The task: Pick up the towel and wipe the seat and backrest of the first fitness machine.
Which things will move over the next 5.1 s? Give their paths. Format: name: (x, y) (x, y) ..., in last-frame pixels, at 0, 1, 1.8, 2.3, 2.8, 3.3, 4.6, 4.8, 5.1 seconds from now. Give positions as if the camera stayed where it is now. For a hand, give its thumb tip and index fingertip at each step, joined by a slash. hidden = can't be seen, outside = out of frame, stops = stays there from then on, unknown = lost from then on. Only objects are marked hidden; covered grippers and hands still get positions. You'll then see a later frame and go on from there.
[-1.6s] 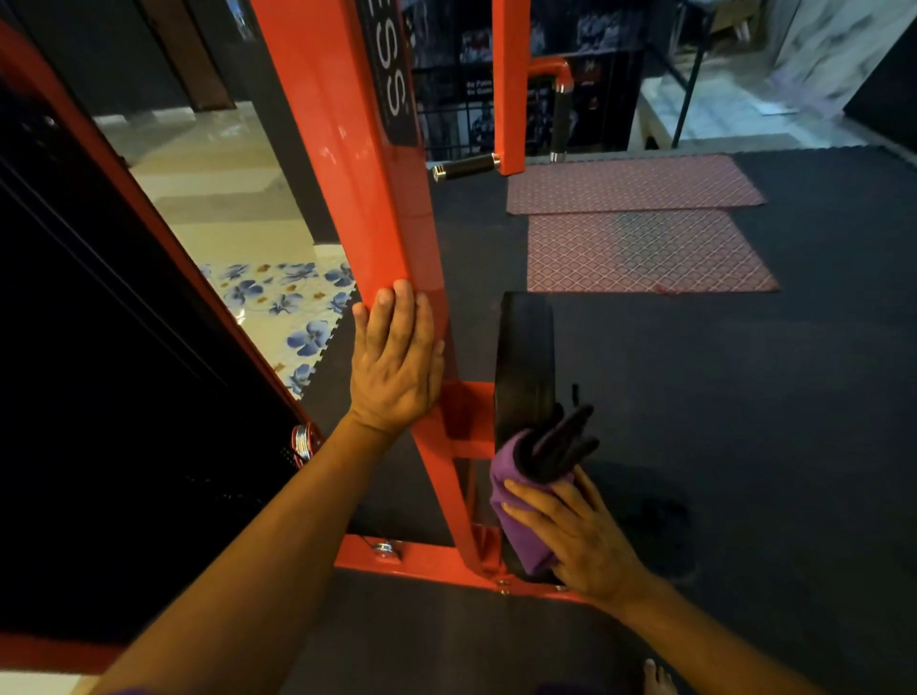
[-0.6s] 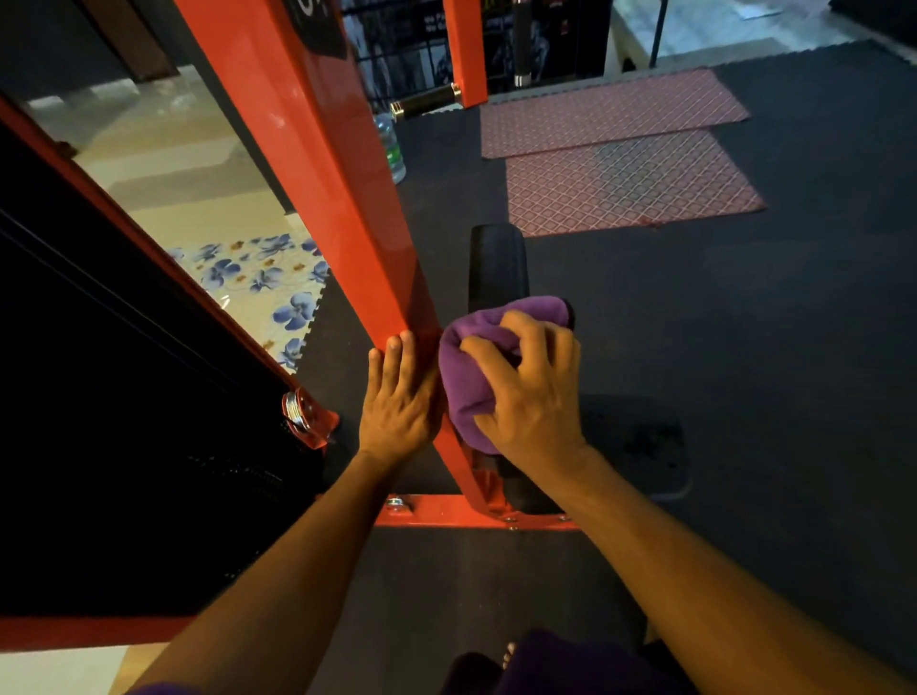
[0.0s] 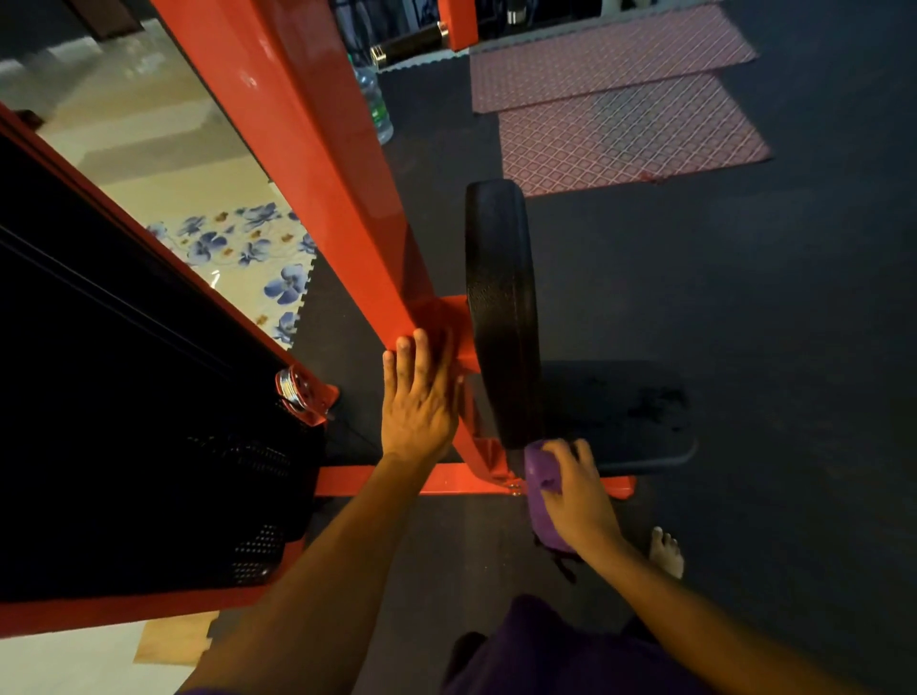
purple and black towel: (549, 496) (596, 516) (623, 256) (511, 218) (518, 274) (522, 205) (551, 372) (541, 450) (544, 353)
left hand: (453, 372)/(437, 333) (460, 366)/(443, 311) (511, 236)/(494, 186) (524, 206)/(499, 168) (517, 211)/(492, 172) (510, 216)/(487, 179) (504, 224)/(484, 184) (507, 218)/(484, 184) (509, 218)/(488, 187)
right hand: (544, 489)/(538, 450) (581, 491)/(583, 476) (616, 233)/(622, 208) (488, 228)/(481, 232) (502, 283)/(500, 289) (499, 209)/(489, 213) (540, 344)/(525, 350) (539, 398)/(525, 417) (534, 321)/(527, 328)

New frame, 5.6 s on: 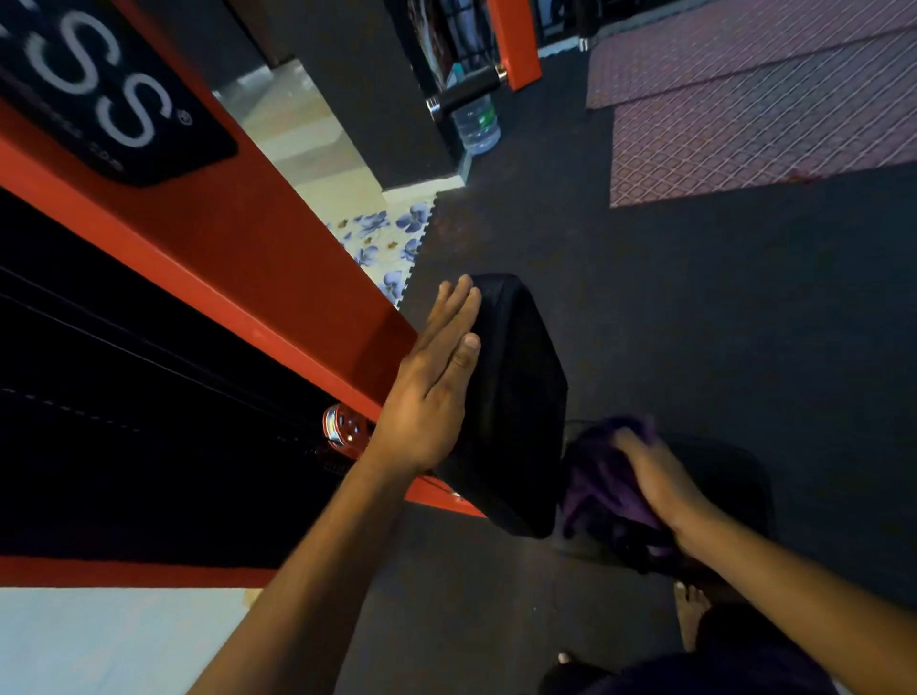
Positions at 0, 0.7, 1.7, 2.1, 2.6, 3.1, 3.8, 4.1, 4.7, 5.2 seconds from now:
purple and black towel: (610, 484) (553, 364) (554, 351) (529, 494) (537, 501) (559, 475) (564, 464) (570, 388) (574, 438) (685, 627)
left hand: (468, 335)/(472, 293) (463, 334)/(475, 294) (470, 342)/(474, 294) (469, 375)/(476, 328) (466, 377)/(475, 330) (467, 377)/(473, 332) (467, 379)/(472, 336) (468, 379)/(475, 338) (464, 383)/(473, 345) (457, 408)/(460, 369)
right hand: (609, 435)/(596, 441) (530, 346)/(527, 320) (552, 312)/(553, 307) (530, 445)/(531, 424) (537, 460)/(539, 448) (555, 427)/(556, 426) (552, 424)/(550, 411) (566, 359)/(567, 359) (566, 410)/(562, 410) (667, 580)/(672, 572)

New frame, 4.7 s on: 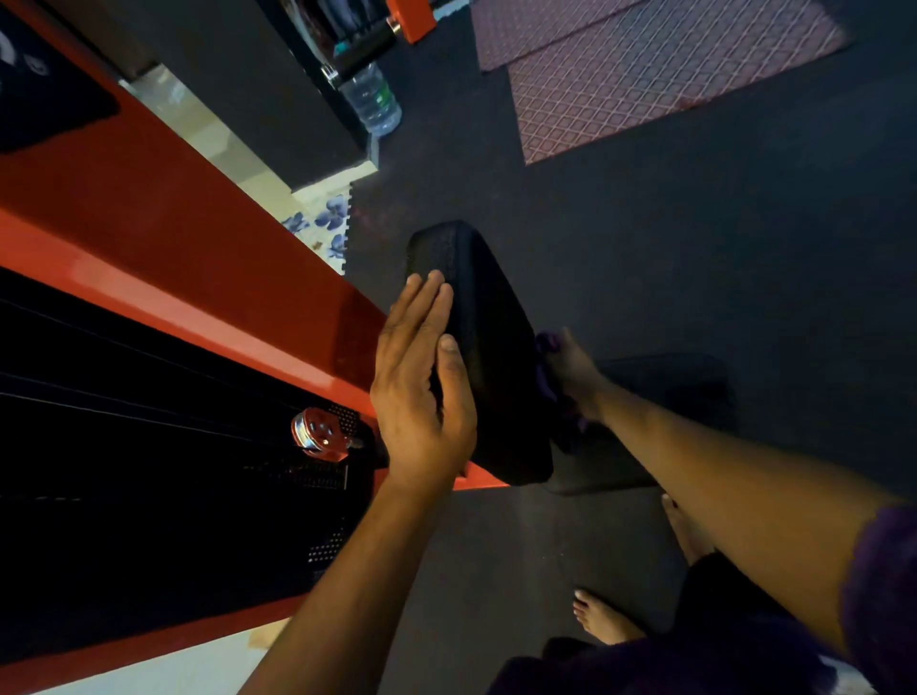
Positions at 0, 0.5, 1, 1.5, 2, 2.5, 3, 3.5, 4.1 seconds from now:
purple and black towel: (553, 380) (692, 524) (813, 432) (823, 376) (739, 306) (562, 361) (651, 354) (675, 354) (576, 365)
left hand: (443, 335)/(443, 296) (443, 362)/(435, 324) (634, 464)/(608, 408) (693, 475)/(637, 461) (675, 447)/(620, 464) (640, 409)/(604, 433) (640, 413)/(605, 437) (641, 420)/(604, 439) (641, 422)/(605, 440)
right hand: (540, 355)/(536, 356) (667, 486)/(669, 478) (765, 401)/(762, 387) (777, 381)/(767, 364) (716, 321)/(691, 299) (540, 361)/(533, 361) (618, 360)/(616, 359) (642, 358)/(627, 356) (556, 367)/(547, 364)

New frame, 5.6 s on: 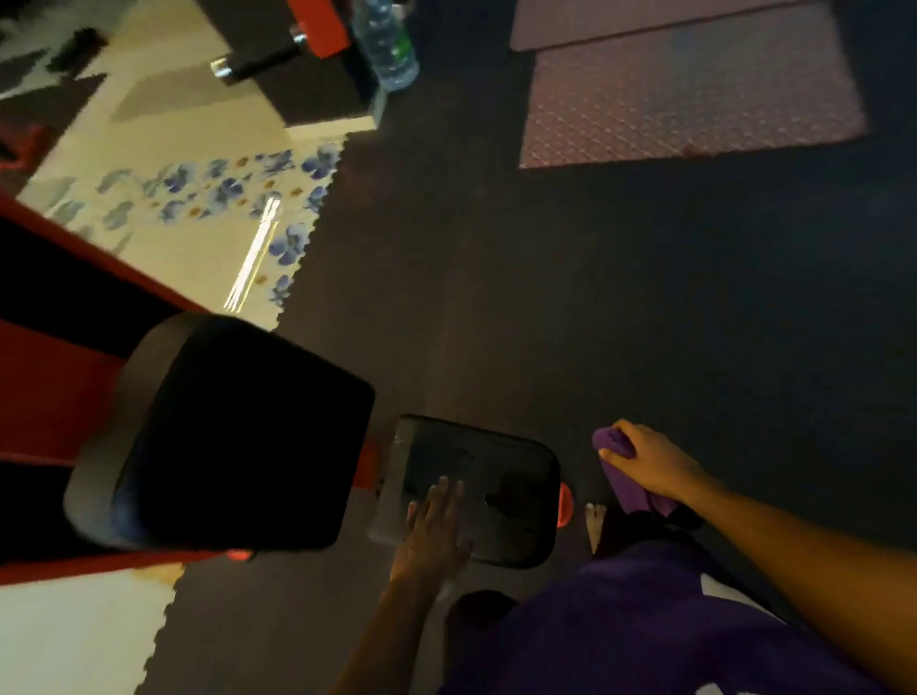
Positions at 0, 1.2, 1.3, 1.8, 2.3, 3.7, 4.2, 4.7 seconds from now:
purple and black towel: (633, 473) (547, 480) (545, 504) (553, 620) (516, 637) (521, 529) (500, 553) (434, 471)
left hand: (470, 530)/(455, 476) (466, 529)/(477, 476) (467, 528)/(477, 475) (436, 518)/(460, 472) (271, 570)/(308, 516) (150, 429)/(164, 351) stops
right hand: (603, 452)/(612, 441) (545, 467)/(557, 448) (544, 492)/(559, 472) (543, 592)/(554, 565) (504, 609)/(522, 580) (503, 554)/(502, 508) (486, 557)/(472, 518) (419, 487)/(421, 454)

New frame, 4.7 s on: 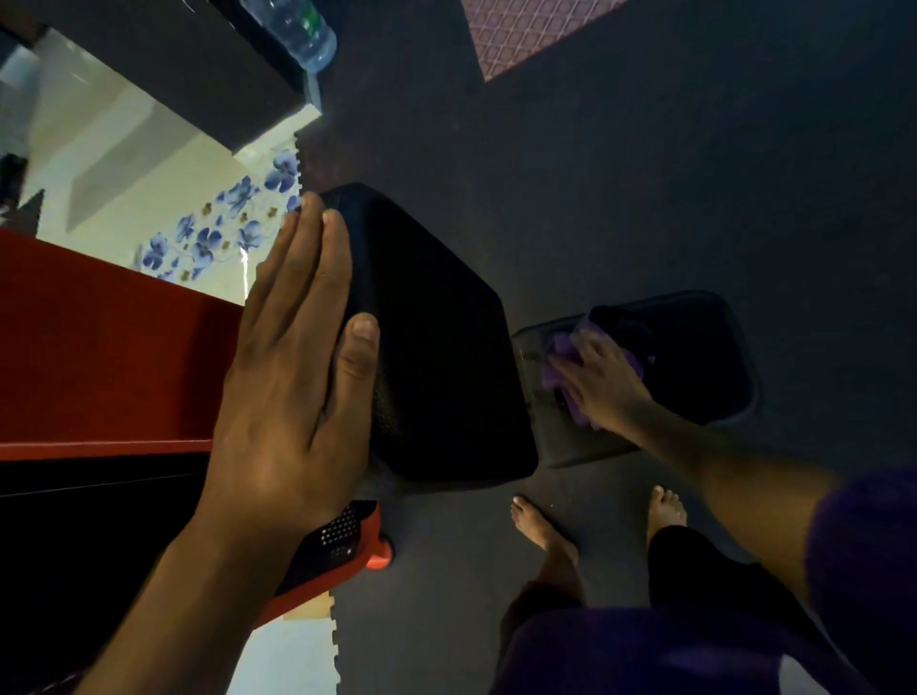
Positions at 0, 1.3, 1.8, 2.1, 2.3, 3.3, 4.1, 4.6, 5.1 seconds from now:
purple and black towel: (585, 370) hidden hidden hidden (599, 477) (694, 436) (719, 434) (670, 440) (761, 372)

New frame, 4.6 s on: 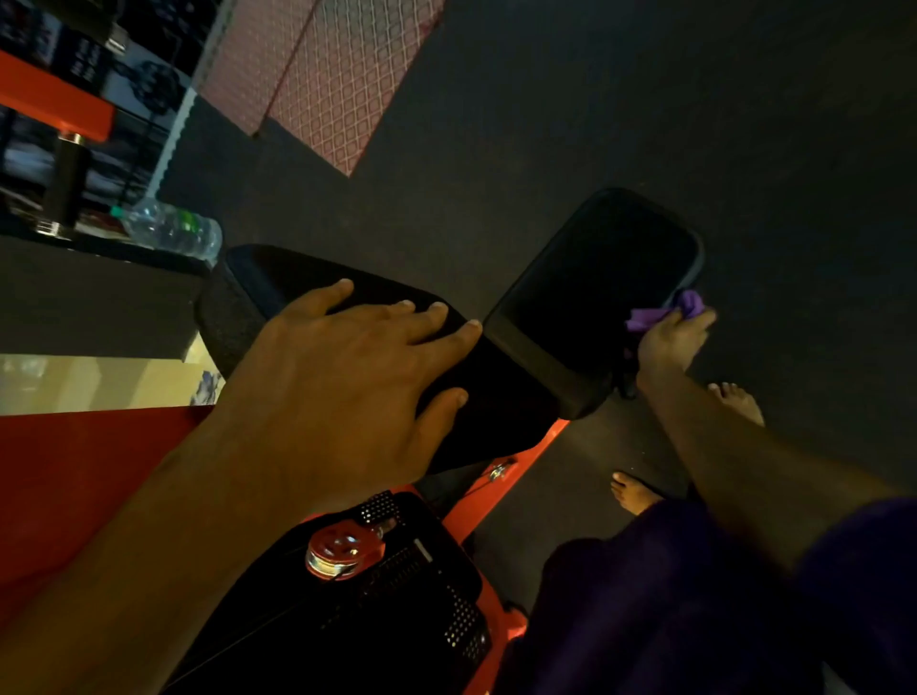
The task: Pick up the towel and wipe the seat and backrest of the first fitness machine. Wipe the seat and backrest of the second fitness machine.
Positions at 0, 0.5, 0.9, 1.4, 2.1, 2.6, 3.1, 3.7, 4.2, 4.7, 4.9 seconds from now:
purple and black towel: (662, 321) (684, 216) (665, 376) (826, 306) outside hidden hidden hidden hidden hidden hidden
left hand: (447, 383)/(452, 325) (464, 387)/(456, 312) (469, 367)/(452, 300) (501, 340)/(467, 219) outside outside unknown
right hand: (675, 313)/(682, 310) (683, 196)/(687, 193) (665, 348)/(673, 330) (803, 268)/(798, 251) outside unknown

